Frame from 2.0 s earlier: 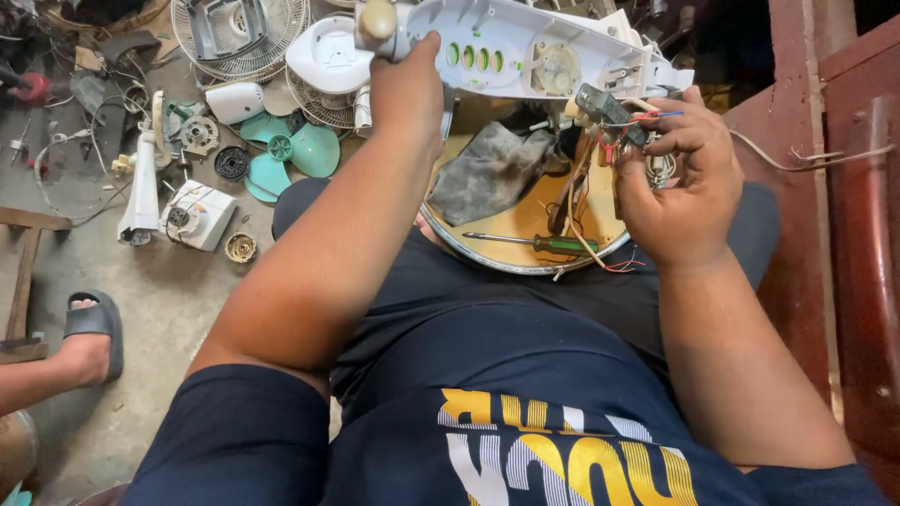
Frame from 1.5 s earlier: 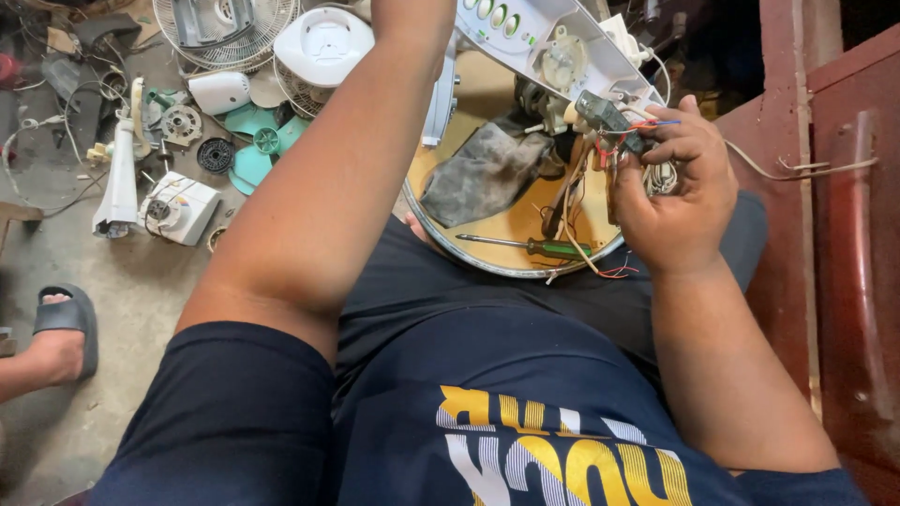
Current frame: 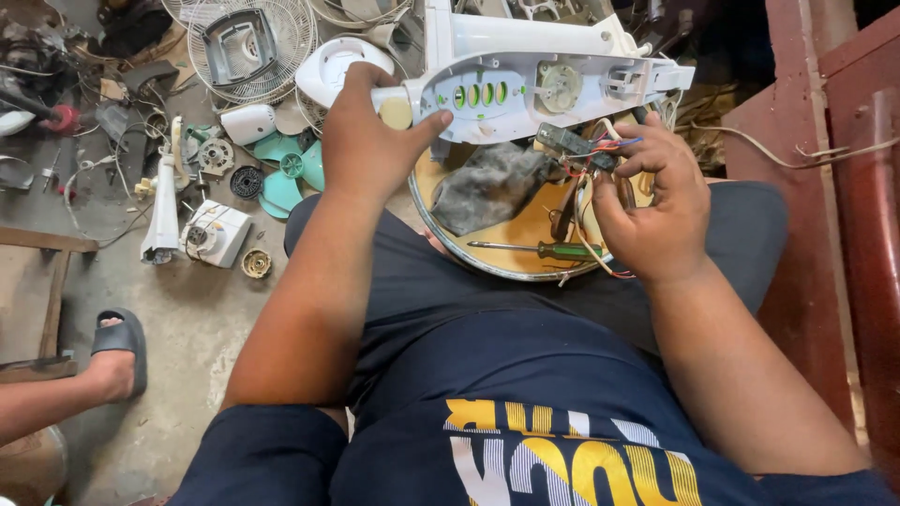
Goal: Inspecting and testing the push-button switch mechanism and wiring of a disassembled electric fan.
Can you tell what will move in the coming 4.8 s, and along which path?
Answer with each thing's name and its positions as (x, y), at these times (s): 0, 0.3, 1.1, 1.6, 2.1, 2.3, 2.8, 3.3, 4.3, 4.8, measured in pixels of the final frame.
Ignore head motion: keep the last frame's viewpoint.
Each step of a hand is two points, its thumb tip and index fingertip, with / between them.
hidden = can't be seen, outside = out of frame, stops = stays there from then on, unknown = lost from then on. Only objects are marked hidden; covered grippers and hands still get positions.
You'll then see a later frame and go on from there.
white plastic fan control housing: (532, 93) (524, 101) (511, 83) (490, 91) (485, 99) (481, 110) stops
four-button switch assembly with wires: (574, 146) (568, 154) (559, 162) (560, 162) (561, 163) (562, 163) (576, 127) (595, 136) (516, 215) (521, 220)
left hand: (444, 115)/(390, 93) (431, 127)/(386, 133) (451, 175)/(437, 197) (486, 199)/(453, 209) (454, 210)/(432, 213) (427, 204)/(399, 201) outside/(650, 493) (637, 413)/(693, 323) (526, 235)/(500, 200) (526, 238)/(508, 206)
right hand: (606, 170)/(624, 175) (598, 172)/(620, 187) (593, 181)/(615, 195) (592, 180)/(615, 199) (595, 182)/(616, 198) (596, 181)/(621, 198) (614, 155)/(657, 145) (621, 168)/(668, 152) (575, 223)/(598, 223) (589, 212)/(558, 199)

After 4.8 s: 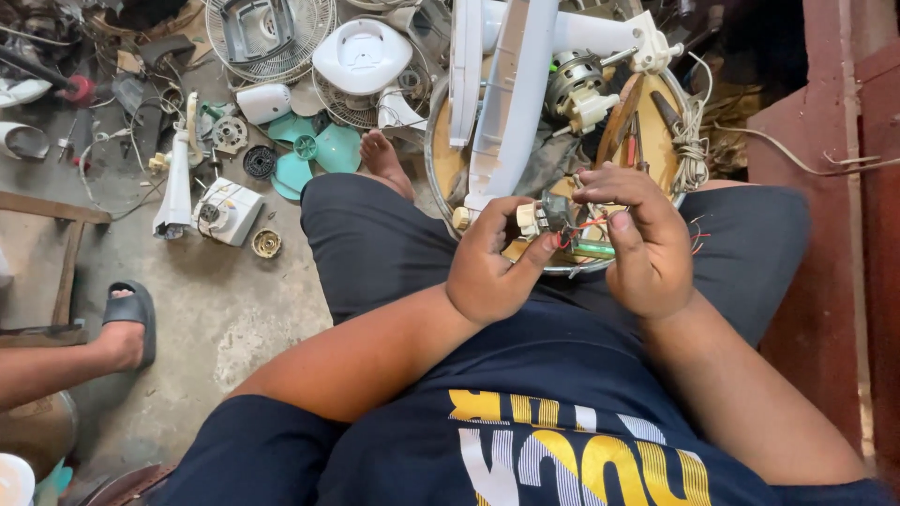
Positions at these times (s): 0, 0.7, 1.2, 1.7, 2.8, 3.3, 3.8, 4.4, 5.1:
four-button switch assembly with wires: (548, 215) (538, 205) (535, 216) (556, 210) (547, 204) (543, 207) (521, 197) (507, 190) (499, 191)
left hand: (552, 233)/(535, 201) (538, 217)/(526, 195) (538, 224)/(522, 204) (547, 225)/(537, 208) (538, 223)/(525, 202) (540, 220)/(524, 202) (532, 205)/(510, 191) (515, 200)/(489, 186) (514, 201)/(485, 188)
right hand: (622, 211)/(589, 196) (602, 227)/(583, 239) (601, 232)/(592, 221) (620, 219)/(602, 236) (581, 231)/(585, 237) (588, 236)/(590, 205) (590, 210)/(588, 190) (583, 208)/(588, 200) (576, 218)/(574, 217)

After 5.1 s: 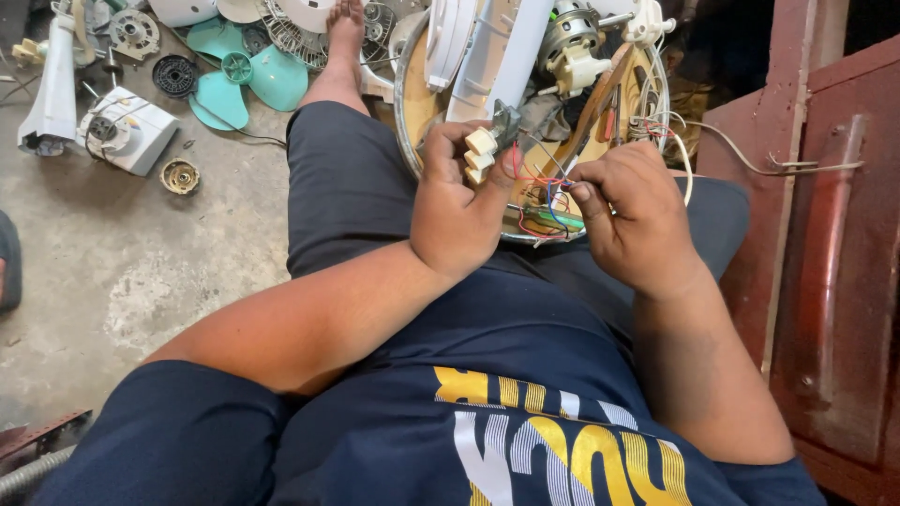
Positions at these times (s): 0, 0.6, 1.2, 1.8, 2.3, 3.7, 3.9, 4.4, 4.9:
four-button switch assembly with wires: (495, 143) (499, 146) (529, 156) (529, 152) (537, 169) (546, 178) (554, 166) (567, 156) (563, 159)
left hand: (512, 156)/(478, 138) (509, 163)/(481, 143) (524, 169)/(520, 149) (521, 167)/(512, 148) (512, 180)/(524, 161) (531, 191)/(535, 167) (500, 164)/(496, 142) (469, 251)/(469, 244) (484, 256)/(472, 239)
right hand: (576, 184)/(569, 184) (581, 168)/(584, 149) (560, 179)/(558, 166) (570, 185)/(578, 174) (577, 177)/(576, 170) (585, 189)/(590, 159) (597, 181)/(602, 153) (606, 172)/(610, 149) (604, 179)/(608, 156)

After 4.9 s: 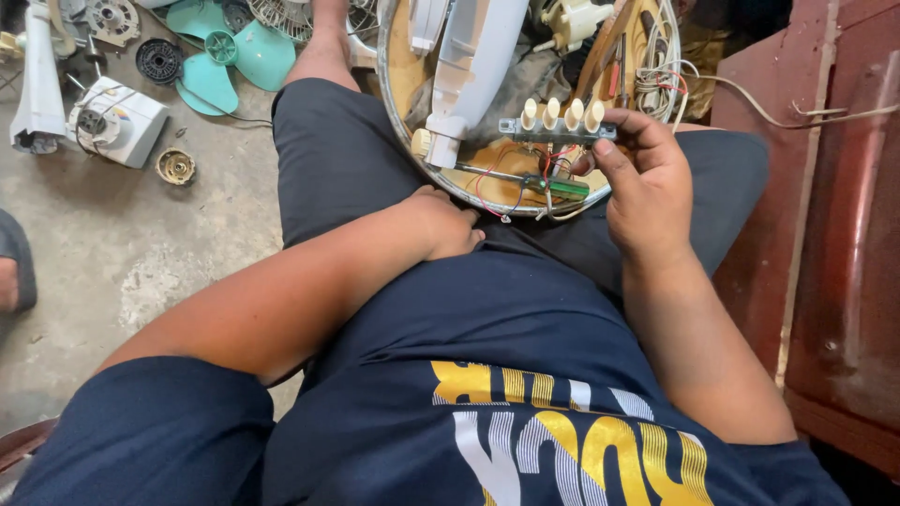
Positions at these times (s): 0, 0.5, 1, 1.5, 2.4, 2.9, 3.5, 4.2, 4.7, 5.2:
four-button switch assembly with wires: (560, 124) (558, 130) (556, 131) (565, 135) (552, 119) (551, 134) (557, 132) (572, 143) (559, 137) (543, 111)
left hand: (483, 233)/(471, 216) (488, 222)/(471, 221) (492, 218)/(475, 218) (483, 220)/(467, 221) (513, 158)/(493, 118) (518, 160)/(498, 131) (515, 165)/(497, 129) (523, 175)/(511, 139) (515, 166)/(496, 140) (499, 148)/(485, 131)
right hand: (605, 144)/(609, 117) (601, 147)/(605, 120) (601, 149)/(605, 122) (611, 154)/(615, 124) (568, 195)/(584, 121) (587, 171)/(616, 113) (621, 167)/(629, 139) (578, 164)/(581, 162) (582, 163)/(583, 167) (559, 178)/(560, 161)

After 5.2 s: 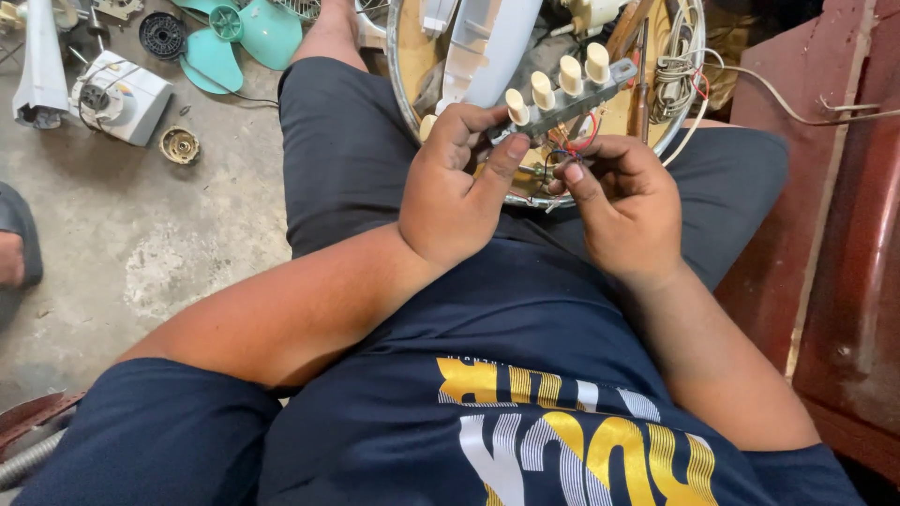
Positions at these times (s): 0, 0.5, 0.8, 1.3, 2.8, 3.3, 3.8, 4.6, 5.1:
four-button switch assembly with wires: (562, 100) (586, 98) (618, 94) (585, 109) (591, 135) (560, 141) (562, 138) stops
left hand: (515, 138)/(500, 120) (559, 206)/(536, 130) (542, 178)/(554, 131) (534, 158)/(535, 138) (535, 162)/(538, 126) (525, 139)/(524, 123) (533, 151)/(526, 122) (551, 166)/(521, 100) (557, 172)/(536, 95)
right hand: (575, 171)/(577, 154) (600, 154)/(604, 138) (633, 134)/(633, 117) (588, 168)/(603, 130) (653, 138)/(633, 106) (607, 146)/(615, 114) (602, 150)/(619, 113) (574, 173)/(627, 110) (575, 170)/(633, 116)

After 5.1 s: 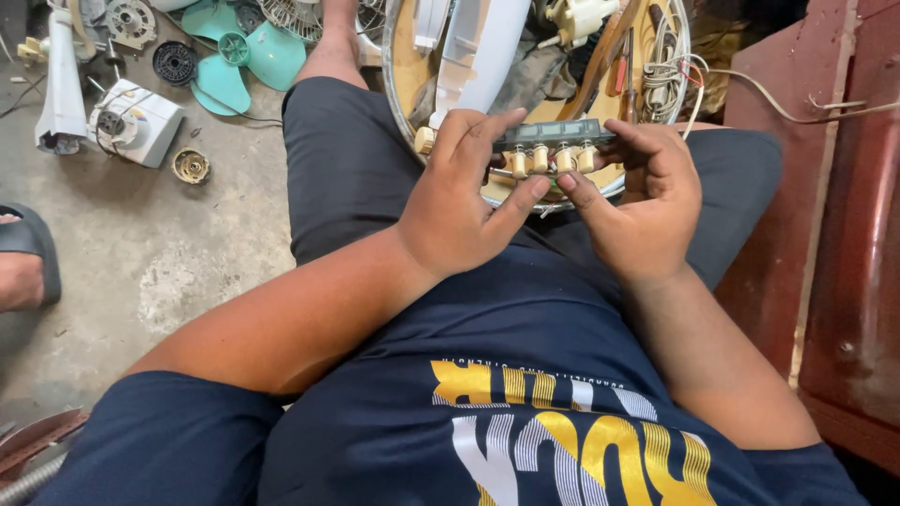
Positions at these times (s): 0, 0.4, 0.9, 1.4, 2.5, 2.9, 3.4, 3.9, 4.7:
four-button switch assembly with wires: (551, 142) (565, 147) (564, 153) (560, 154) (562, 169) (564, 166) (563, 159) (554, 163) (570, 172)
left hand: (542, 176)/(518, 104) (541, 184)/(534, 119) (536, 183)/(531, 129) (544, 191)/(525, 123) (550, 201)/(531, 134) (535, 196)/(522, 139) (535, 190)/(515, 132) (541, 194)/(511, 140) (553, 210)/(539, 158)
right hand: (562, 174)/(614, 120) (574, 170)/(631, 123) (593, 182)/(635, 125) (594, 178)/(629, 134) (576, 193)/(635, 149) (587, 202)/(643, 142) (603, 191)/(640, 138) (586, 200)/(630, 141) (590, 198)/(652, 146)

